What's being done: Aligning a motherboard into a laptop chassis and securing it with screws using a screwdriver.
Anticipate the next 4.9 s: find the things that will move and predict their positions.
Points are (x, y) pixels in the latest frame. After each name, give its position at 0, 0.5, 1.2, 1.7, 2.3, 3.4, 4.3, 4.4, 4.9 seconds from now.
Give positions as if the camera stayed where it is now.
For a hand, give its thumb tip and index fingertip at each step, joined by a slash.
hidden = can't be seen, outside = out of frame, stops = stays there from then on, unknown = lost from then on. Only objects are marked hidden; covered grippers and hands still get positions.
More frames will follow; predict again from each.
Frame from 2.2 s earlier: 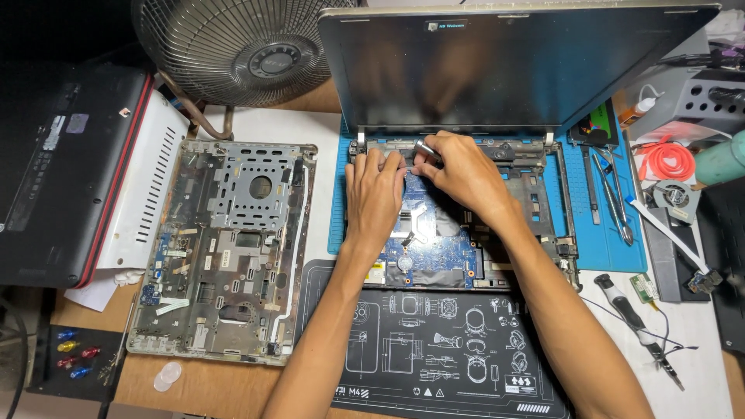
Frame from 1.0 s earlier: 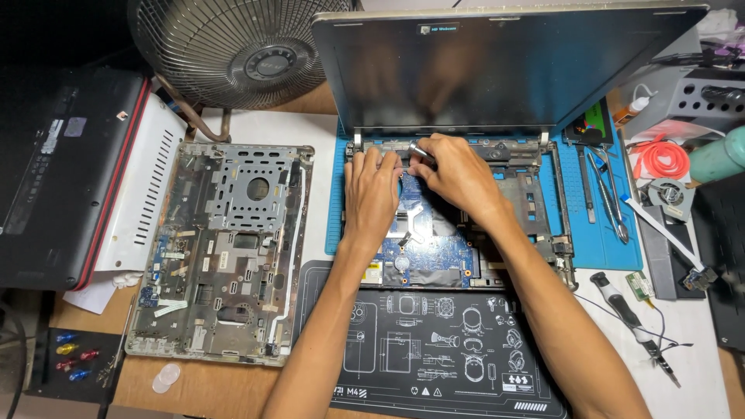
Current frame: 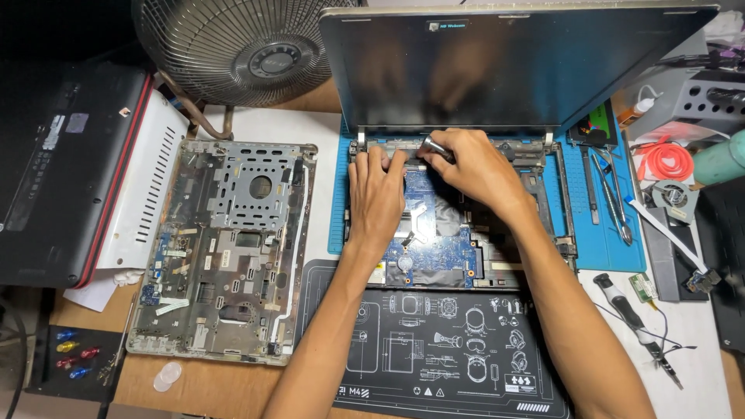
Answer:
black and silver precision screwdriver: (439, 150) (432, 157) (420, 166) (418, 169) stops
left hand: (401, 168)/(403, 168) (400, 170)/(403, 171) (382, 169)/(387, 167) (379, 167)/(385, 166) (374, 165)/(377, 165) (386, 168)/(385, 172) stops
right hand: (429, 157)/(427, 160) (430, 164)/(427, 168) (419, 174)/(410, 171) (418, 177)/(410, 175) (418, 180)/(410, 179) (419, 178)/(404, 169) (417, 178)/(398, 159) stops

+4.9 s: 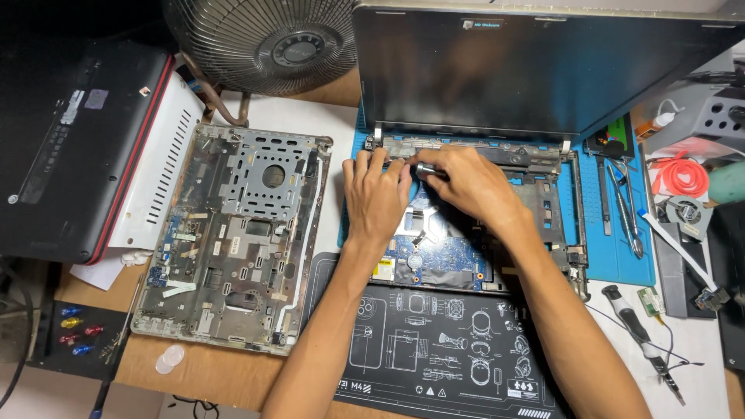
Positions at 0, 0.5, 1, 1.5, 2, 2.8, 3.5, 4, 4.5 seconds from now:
black and silver precision screwdriver: (431, 171) (429, 171) (429, 172) (429, 171) (422, 173) (420, 173) (430, 142) (444, 135) (426, 189)
left hand: (405, 167)/(401, 166) (394, 167)/(394, 169) (397, 173)/(397, 166) (399, 169)/(399, 173) (399, 173)/(398, 167) (396, 175)/(400, 170) (398, 176)/(400, 169) (391, 173)/(396, 168) (379, 169)/(392, 168)
right hand: (429, 179)/(412, 160) (428, 178)/(412, 158) (426, 179)/(412, 163) (428, 179)/(413, 162) (425, 182)/(411, 168) (424, 183)/(411, 169) (417, 151)/(431, 173) (428, 141)/(426, 149) (421, 198)/(428, 177)

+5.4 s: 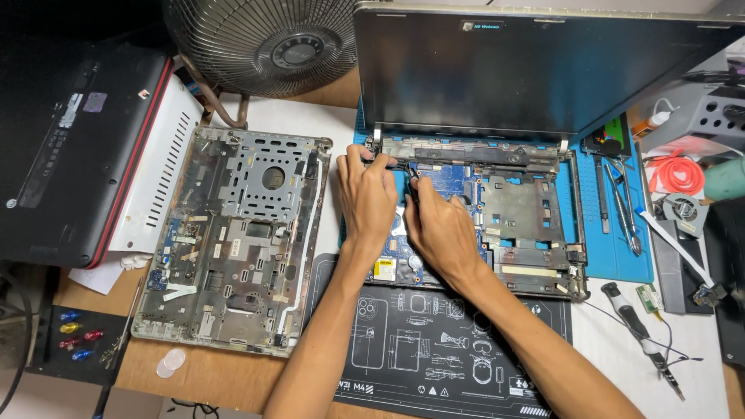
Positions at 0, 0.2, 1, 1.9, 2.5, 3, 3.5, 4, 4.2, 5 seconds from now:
left hand: (379, 173)/(390, 169) (378, 174)/(391, 169) (380, 176)/(389, 169) (376, 178)/(388, 168) (380, 173)/(387, 166) (377, 174)/(383, 168) (375, 174)/(387, 167) (372, 174)/(385, 170) (368, 175)/(384, 169) (362, 176)/(378, 164)

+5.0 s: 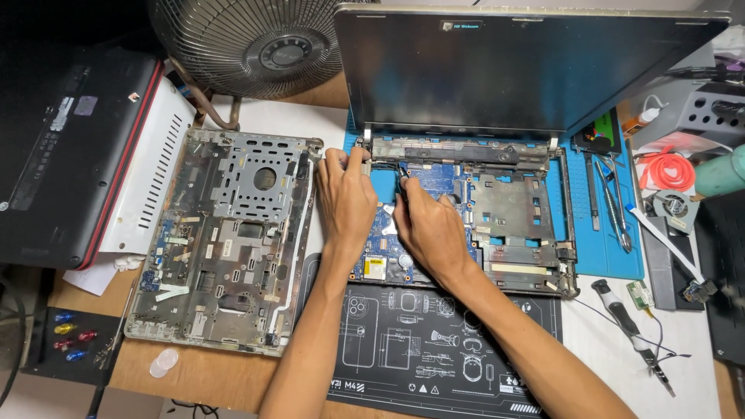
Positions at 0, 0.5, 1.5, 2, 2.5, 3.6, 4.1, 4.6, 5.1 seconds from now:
left hand: (351, 176)/(367, 163) (357, 174)/(372, 170) (355, 174)/(372, 164) (359, 180)/(368, 164) (358, 180)/(369, 164) (357, 180)/(369, 164) (358, 180)/(370, 162) (363, 176)/(373, 160) (371, 177)/(379, 157)

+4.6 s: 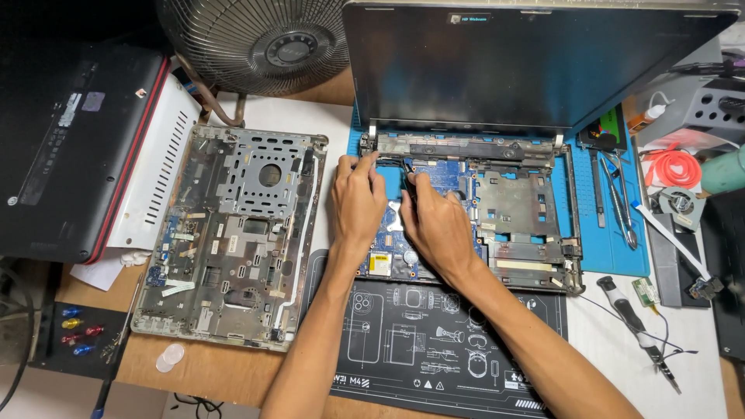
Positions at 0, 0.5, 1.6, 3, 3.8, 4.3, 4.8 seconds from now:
black and silver precision screwdriver: (410, 176) (419, 175) stops
left hand: (368, 173)/(378, 157) (377, 173)/(384, 153) (397, 179)/(413, 164) (402, 176)/(407, 175) (404, 172)/(406, 174) (387, 164)/(390, 166) (394, 167)/(391, 171)
right hand: (407, 194)/(405, 185) (415, 192)/(415, 181) (423, 185)/(431, 170) stops

